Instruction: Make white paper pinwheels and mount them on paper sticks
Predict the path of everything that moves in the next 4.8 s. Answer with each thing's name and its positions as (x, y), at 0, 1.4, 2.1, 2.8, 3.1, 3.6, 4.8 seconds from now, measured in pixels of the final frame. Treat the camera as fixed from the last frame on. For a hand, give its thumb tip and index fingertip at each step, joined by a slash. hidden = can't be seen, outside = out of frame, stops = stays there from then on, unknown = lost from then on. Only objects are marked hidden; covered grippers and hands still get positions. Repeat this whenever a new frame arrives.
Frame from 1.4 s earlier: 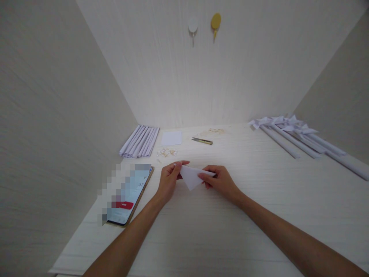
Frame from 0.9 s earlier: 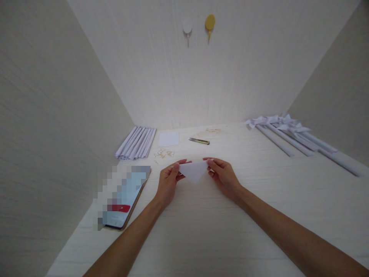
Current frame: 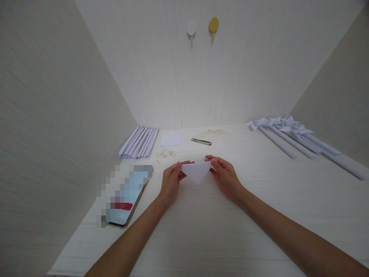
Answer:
white paper square: (197, 171) (202, 183) (202, 186) (203, 181) (206, 180) (205, 175) (202, 194)
left hand: (181, 162)/(189, 163) (198, 176)/(200, 181) (200, 178)/(202, 184) (197, 176)/(198, 182) (198, 176)/(199, 182) (194, 173)/(190, 180) (201, 180)/(199, 190)
right hand: (212, 160)/(209, 161) (205, 165)/(206, 170) (200, 172)/(204, 176) (202, 169)/(204, 173) (203, 171)/(206, 171) (208, 163)/(208, 165) (201, 170)/(201, 176)

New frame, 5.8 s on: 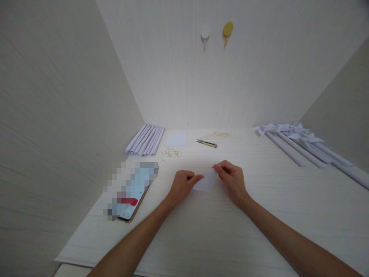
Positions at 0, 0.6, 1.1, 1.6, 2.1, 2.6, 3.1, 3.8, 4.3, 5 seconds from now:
white paper square: (206, 181) (201, 173) (192, 173) (192, 176) (191, 175) (203, 183) (201, 171) (204, 168) (202, 173) (184, 160)
left hand: (202, 175)/(191, 185) (188, 163)/(183, 173) (190, 165)/(187, 172) (191, 165)/(188, 177) (188, 164)/(185, 176) (200, 174)/(197, 168) (203, 178)/(202, 187) (202, 180)/(199, 187) (204, 181)/(202, 188) (189, 165)/(191, 170)
right hand: (214, 165)/(216, 171) (215, 166)/(217, 175) (206, 177)/(214, 186) (203, 181)/(212, 189) (201, 180)/(212, 189) (205, 179)/(212, 182) (207, 170)/(207, 186) (219, 160)/(215, 172) (224, 159)/(220, 172) (205, 147)/(203, 149)

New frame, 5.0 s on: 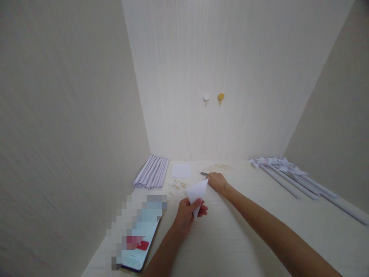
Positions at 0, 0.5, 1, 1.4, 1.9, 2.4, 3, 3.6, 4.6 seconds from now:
white paper square: (197, 193) (199, 183) (201, 182) (201, 182) (203, 183) (204, 184) (204, 184) (204, 185) (202, 188)
small thread snips: (208, 175) (220, 195) (225, 195) (218, 195) (217, 197) (217, 197) (216, 197) (216, 198) (213, 201)
left hand: (203, 199)/(203, 204) (206, 186)/(205, 189) (207, 187)/(206, 190) (206, 186)/(208, 190) (207, 187)/(208, 188) (207, 188)/(208, 189) (208, 188)/(208, 190) (207, 190)/(206, 191) (205, 194)/(204, 192)
right hand: (211, 179)/(208, 181) (219, 195)/(217, 191) (225, 201)/(221, 193) (220, 194)/(216, 202) (218, 195)/(217, 207) (217, 196)/(219, 210) (217, 197)/(220, 210) (216, 197)/(220, 211) (214, 200)/(220, 213)

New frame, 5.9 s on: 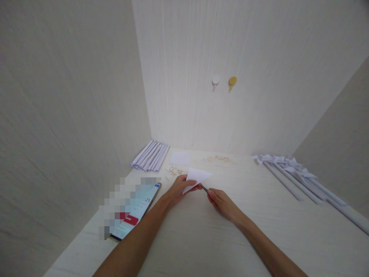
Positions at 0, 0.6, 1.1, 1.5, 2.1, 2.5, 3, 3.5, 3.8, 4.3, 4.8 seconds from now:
white paper square: (196, 176) (196, 177) (196, 176) (196, 176) (196, 176) (196, 175) (203, 182) (205, 187) (207, 187) (208, 186) (209, 193)
small thread snips: (206, 190) (205, 190) (206, 190) (206, 190) (205, 190) (208, 187) (227, 182) (226, 181) (225, 180) (225, 181) (226, 183)
left hand: (198, 183)/(199, 182) (198, 183)/(199, 182) (198, 183)/(199, 182) (198, 183)/(199, 182) (198, 183)/(199, 182) (199, 181)/(199, 181) (206, 188)/(206, 189) (201, 178)/(213, 189) (204, 181)/(212, 191) (206, 188)/(209, 194) (206, 189)/(208, 190)
right hand: (207, 189)/(212, 203) (207, 189)/(212, 203) (207, 189)/(212, 203) (207, 189)/(213, 202) (207, 189)/(212, 203) (210, 187)/(213, 201) (219, 181)/(220, 188) (217, 182)/(217, 186) (217, 182)/(218, 187) (217, 184)/(216, 185) (220, 192)/(219, 184)

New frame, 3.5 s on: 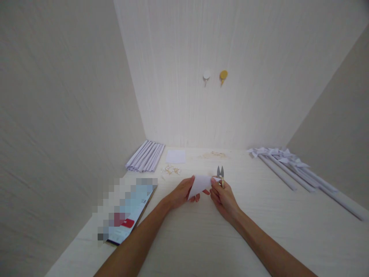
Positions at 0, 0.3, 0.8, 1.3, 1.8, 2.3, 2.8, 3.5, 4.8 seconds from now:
white paper square: (200, 184) (203, 183) (203, 183) (205, 189) (203, 189) (203, 182) (205, 177) (191, 162) (190, 163)
small thread snips: (221, 176) (220, 176) (220, 176) (222, 179) (222, 177) (228, 176) (231, 176) (204, 188) (202, 188)
left hand: (196, 175)/(208, 186) (199, 178)/(207, 187) (201, 185)/(205, 190) (202, 186)/(204, 186) (203, 189)/(205, 185) (192, 175)/(184, 183) (202, 183)/(198, 190) (193, 171)/(192, 173) (192, 172)/(190, 175)
right hand: (212, 178)/(213, 182) (212, 178)/(213, 183) (212, 180)/(211, 181) (215, 188)/(214, 180) (212, 179)/(217, 186) (217, 177)/(223, 186) (221, 175)/(223, 182) (204, 185)/(201, 197) (203, 184)/(203, 200)

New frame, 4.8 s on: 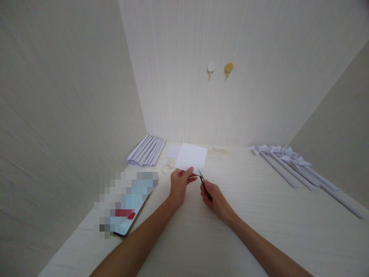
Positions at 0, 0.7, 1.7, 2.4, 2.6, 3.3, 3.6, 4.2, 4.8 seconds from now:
white paper square: (192, 158) (191, 158) (191, 159) (191, 159) (191, 159) (194, 162) (196, 164) stops
left hand: (194, 167)/(192, 170) (193, 167)/(192, 170) (193, 168)/(192, 171) (193, 168)/(191, 171) (193, 168)/(192, 170) (197, 170)/(197, 171) (198, 172)/(198, 172) (201, 174)/(200, 175) (201, 175)/(199, 174)

